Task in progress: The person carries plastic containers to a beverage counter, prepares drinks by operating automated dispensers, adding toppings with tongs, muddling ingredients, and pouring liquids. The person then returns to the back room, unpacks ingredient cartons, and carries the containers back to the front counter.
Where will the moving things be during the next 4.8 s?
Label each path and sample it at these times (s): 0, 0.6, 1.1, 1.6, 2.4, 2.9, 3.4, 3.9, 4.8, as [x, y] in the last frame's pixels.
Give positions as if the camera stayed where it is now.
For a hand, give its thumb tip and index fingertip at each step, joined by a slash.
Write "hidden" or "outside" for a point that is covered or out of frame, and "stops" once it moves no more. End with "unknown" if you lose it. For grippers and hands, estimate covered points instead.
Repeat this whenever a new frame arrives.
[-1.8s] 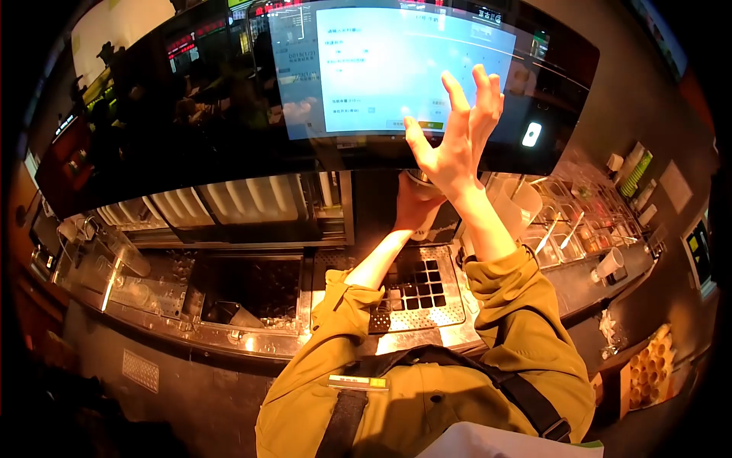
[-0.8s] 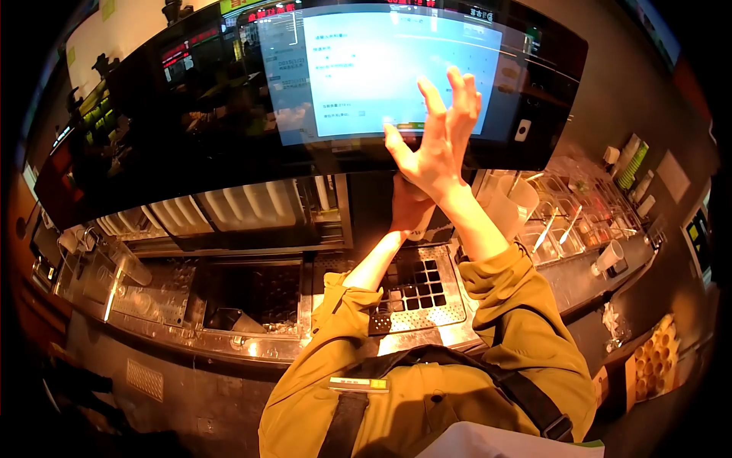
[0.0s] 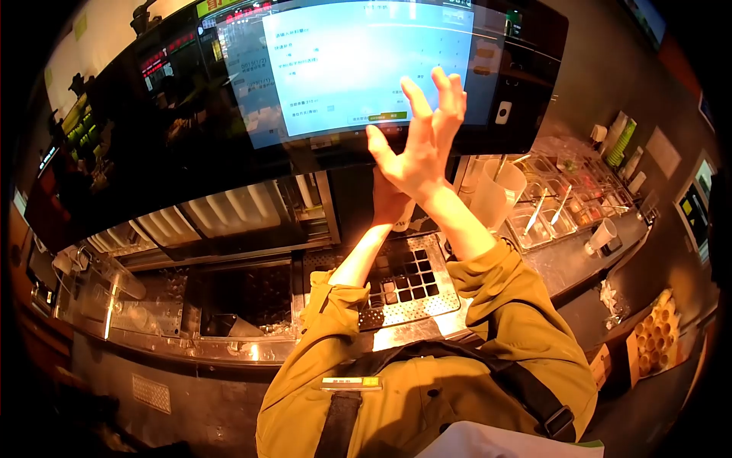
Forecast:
white drink cup: [400, 206] [405, 187] [400, 207] [298, 285] [143, 338] [136, 323] [137, 308] stops
metal ice scoop: hidden hidden hidden hidden hidden [223, 323] [234, 328] [282, 335] [154, 289]
left hand: [412, 168]/[406, 145] [424, 189]/[394, 162] [418, 210]/[370, 181] [318, 285]/[256, 273] [153, 335]/[127, 336] [147, 321]/[121, 332] [148, 303]/[125, 315] [152, 311]/[123, 318] [146, 312]/[127, 314]
right hand: [374, 128]/[407, 82] [453, 127]/[486, 101] [497, 166]/[515, 143] [338, 260]/[344, 251] [249, 326]/[253, 323] [229, 324]/[231, 321] [225, 314]/[229, 311] [286, 330]/[291, 326] [154, 272]/[159, 268]

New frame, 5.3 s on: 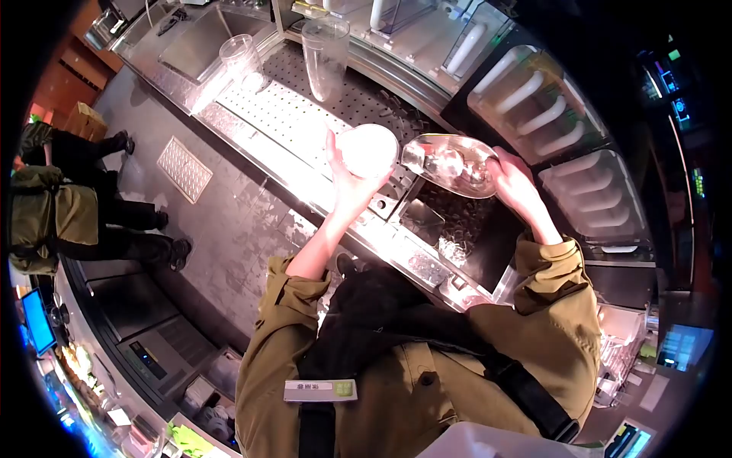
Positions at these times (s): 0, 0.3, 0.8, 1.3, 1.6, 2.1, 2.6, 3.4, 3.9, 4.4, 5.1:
white drink cup: [371, 151] [351, 158] [139, 309] [75, 351] [61, 353] hidden hidden hidden hidden hidden hidden
metal ice scoop: [453, 164] [461, 196] hidden hidden hidden hidden hidden hidden hidden hidden hidden
translucent plastic measuring jug: hidden hidden hidden hidden hidden outside outside hidden hidden [259, 280] [616, 340]
left hand: [392, 171]/[324, 134] [379, 176]/[296, 146] [153, 298]/[119, 328] [76, 341]/[75, 368] [61, 334]/[59, 347] [61, 266]/[55, 272] [138, 142]/[135, 142] [170, 8]/[166, 6] [132, 4]/outside [267, 226]/[283, 236] [622, 323]/[619, 319]
right hand: [491, 161]/[496, 156] [486, 189]/[484, 188] [437, 212]/[446, 210] [366, 203]/[380, 198] [298, 203]/[306, 193] [171, 111]/[172, 98] outside unknown

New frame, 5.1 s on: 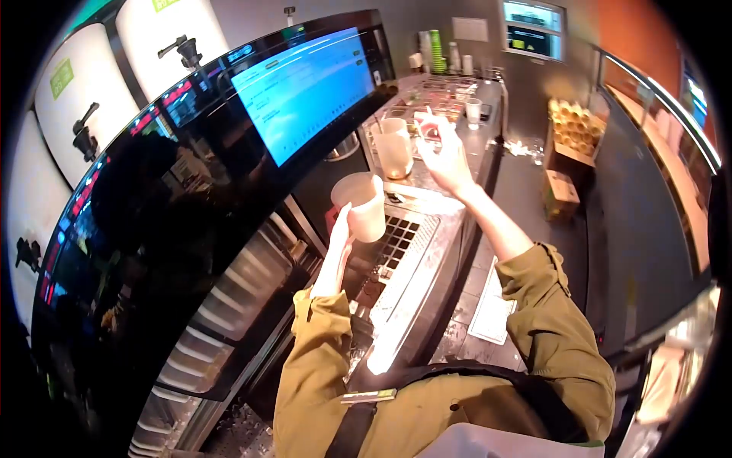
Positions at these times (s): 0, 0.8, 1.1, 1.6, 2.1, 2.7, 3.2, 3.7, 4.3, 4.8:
metal ice scoop: hidden hidden hidden hidden [322, 403] [313, 393] [306, 384] [244, 402] [287, 421] hidden
tall clear shaker cup: outside outside outside outside outside outside [234, 441] [265, 426] [299, 443] [476, 234]
left hand: [343, 203]/[344, 207] [361, 209]/[349, 216] [365, 217]/[353, 225] [317, 368]/[307, 368] outside outside [230, 450]/[199, 434] [257, 431]/[217, 409] [306, 449]/[237, 429] [511, 218]/[454, 188]
right hand: [418, 143]/[422, 120] [454, 110]/[452, 106] [460, 144]/[456, 142] [328, 296]/[320, 294] [322, 412]/[321, 409] [320, 357]/[322, 354] [306, 373]/[305, 373] [233, 380]/[236, 374] [314, 405]/[314, 402] [501, 204]/[498, 204]

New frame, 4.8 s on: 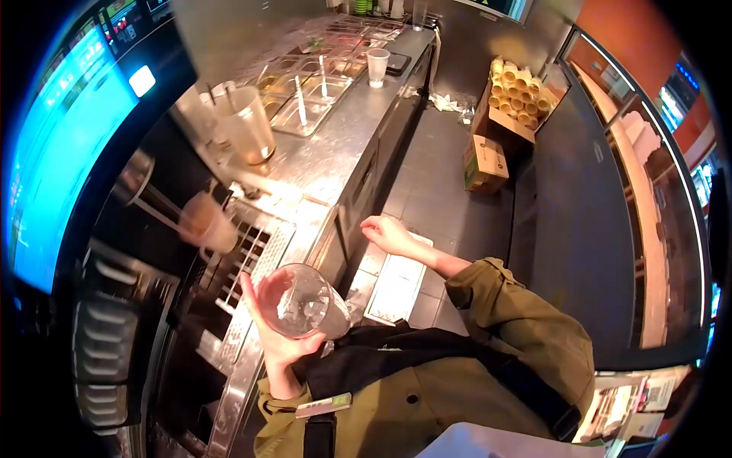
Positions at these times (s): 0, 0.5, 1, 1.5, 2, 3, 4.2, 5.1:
tall clear shaker cup: [303, 303] [332, 94] [338, 62] [344, 61] [345, 57] [339, 60] [339, 50] [348, 56]
metal tongs: hidden hidden [347, 82] [346, 65] [344, 37] [347, 56] [342, 30] [347, 35]
lime slice: hidden hidden hidden [348, 68] [342, 46] [343, 51] [343, 39] [353, 44]
left hand: [326, 336]/[240, 272] [355, 81]/[300, 73] [353, 54]/[319, 47] [358, 56]/[331, 43] [356, 50]/[329, 40] [354, 54]/[322, 47] [351, 44]/[322, 33] [362, 47]/[332, 41]
right hand: [367, 230]/[365, 227] [411, 54]/[410, 57] [347, 73]/[343, 72] [348, 58]/[348, 61] [351, 32]/[346, 34] [353, 50]/[351, 50] [350, 24]/[342, 26] [354, 28]/[351, 30]

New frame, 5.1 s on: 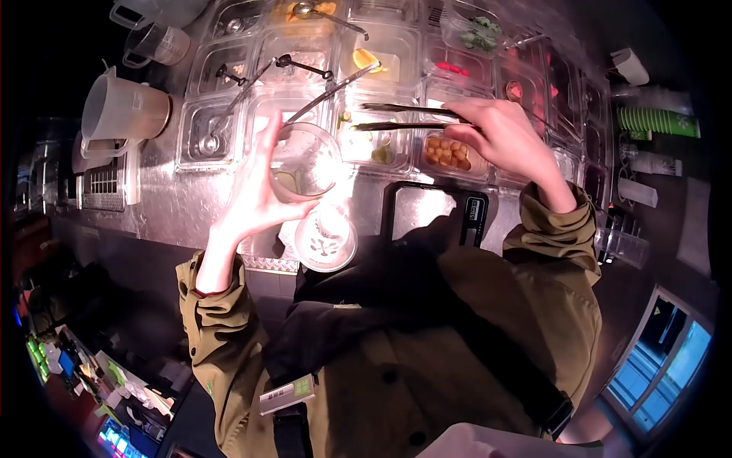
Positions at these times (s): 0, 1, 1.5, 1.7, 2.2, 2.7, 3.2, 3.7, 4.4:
tall clear shaker cup: [302, 163] [95, 279] [97, 227] [101, 220] [95, 226] [95, 233] stops
lime slice: [285, 182] [89, 270] [96, 233] [99, 223] hidden hidden hidden hidden hidden
long white plastic muddler: hidden [128, 155] [37, 223] [50, 271] [45, 255] [56, 258] [74, 261] [51, 261] [50, 260]
left hand: [312, 205]/[274, 110] [113, 281]/[76, 281] [116, 247]/[80, 213] [117, 244]/[85, 197] [103, 234]/[90, 209] [102, 233]/[90, 214] [102, 235]/[94, 215] [102, 239]/[92, 211] [98, 238]/[92, 220]
right hand: [448, 132]/[455, 119] [135, 188]/[130, 188] unknown

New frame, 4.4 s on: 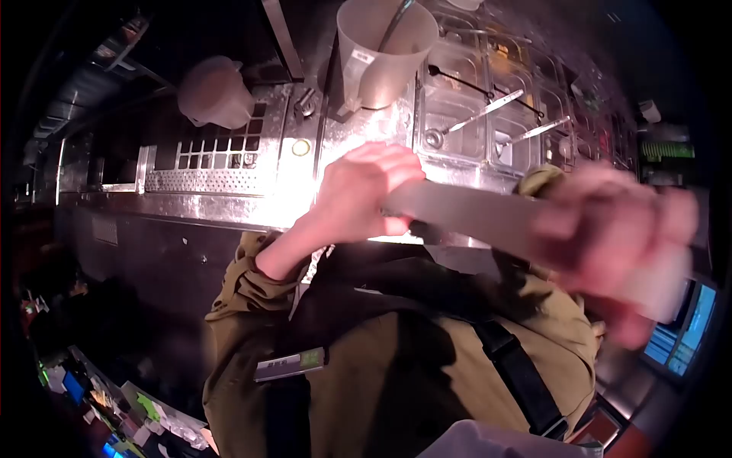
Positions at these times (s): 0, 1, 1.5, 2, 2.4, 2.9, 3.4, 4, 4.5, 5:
tall clear shaker cup: [392, 206] [393, 204] [393, 205] [393, 202] [399, 202] [361, 221] [366, 209] [161, 253] [102, 224] [130, 125]
long white plastic muddler: [515, 223] [465, 202] [460, 208] [468, 212] [505, 210] [450, 221] [603, 230] [244, 133] [267, 108] [267, 108]
left hand: [407, 213]/[414, 179] [402, 205]/[408, 163] [403, 206]/[413, 164] [402, 206]/[411, 166] [407, 212]/[417, 167] [397, 229]/[410, 177] [391, 243]/[369, 171] [143, 269]/[120, 241] [92, 235]/[75, 215] [121, 120]/[107, 98]
right hand: [438, 235]/[441, 197] [401, 205]/[415, 176] [415, 202]/[424, 190] [398, 188]/[417, 163] [426, 196]/[436, 174] [429, 193]/[449, 166] unknown

